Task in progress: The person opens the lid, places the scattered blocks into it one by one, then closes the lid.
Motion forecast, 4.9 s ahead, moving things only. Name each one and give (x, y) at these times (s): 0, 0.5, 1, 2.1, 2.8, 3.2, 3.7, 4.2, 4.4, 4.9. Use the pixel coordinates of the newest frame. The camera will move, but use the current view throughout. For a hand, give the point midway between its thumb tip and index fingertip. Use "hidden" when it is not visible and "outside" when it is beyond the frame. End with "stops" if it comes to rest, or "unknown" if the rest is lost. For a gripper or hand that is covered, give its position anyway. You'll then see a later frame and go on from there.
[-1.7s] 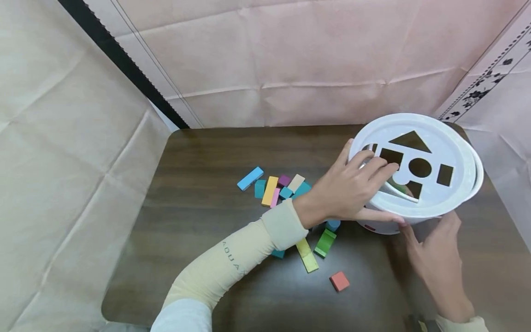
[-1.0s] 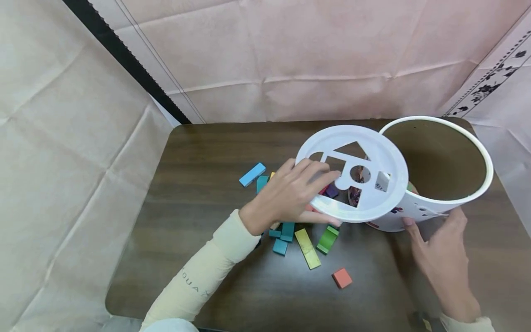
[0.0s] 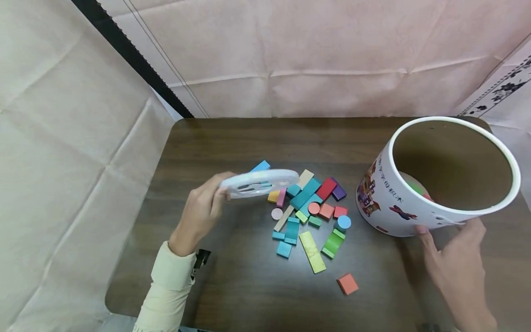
white shape-sorter lid: (259, 184) (235, 205) (232, 217) (236, 227) stops
long light blue block: (261, 168) (261, 168) (261, 168) (261, 168) (258, 175) (260, 176) (262, 178) (271, 179) (281, 179) (307, 173)
left hand: (233, 181) (216, 176) (217, 187) (231, 186) (254, 175) (257, 175) (263, 176) (266, 172) (275, 171) (301, 171)

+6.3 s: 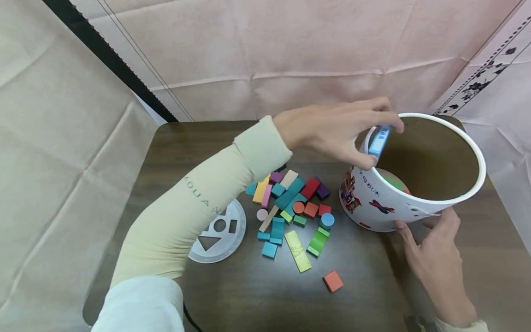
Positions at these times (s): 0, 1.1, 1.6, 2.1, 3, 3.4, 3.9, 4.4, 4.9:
left hand: (387, 148) (392, 175) unknown

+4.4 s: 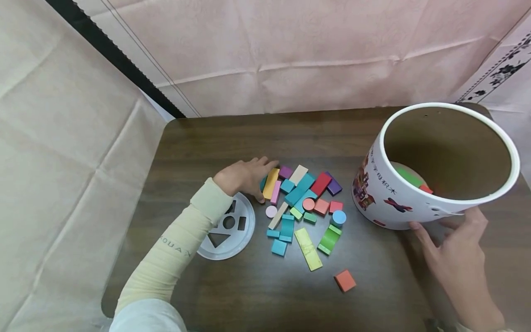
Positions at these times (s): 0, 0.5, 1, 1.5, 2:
long yellow-orange block: (270, 183) (269, 183) (272, 180) (292, 169) (345, 159)
left hand: (270, 183) (270, 186) (271, 182) (287, 168) (313, 156)

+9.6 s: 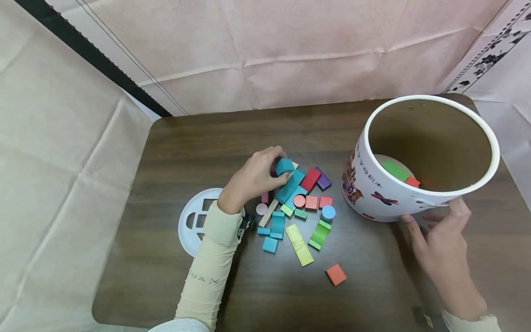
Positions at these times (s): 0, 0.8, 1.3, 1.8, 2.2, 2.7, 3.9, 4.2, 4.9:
teal cube block: (285, 167) (339, 133) (405, 134) (412, 147) hidden hidden hidden hidden hidden
left hand: (286, 170) (340, 136) (407, 133) (413, 151) (406, 164) (388, 179) (422, 165) (424, 152) (348, 152)

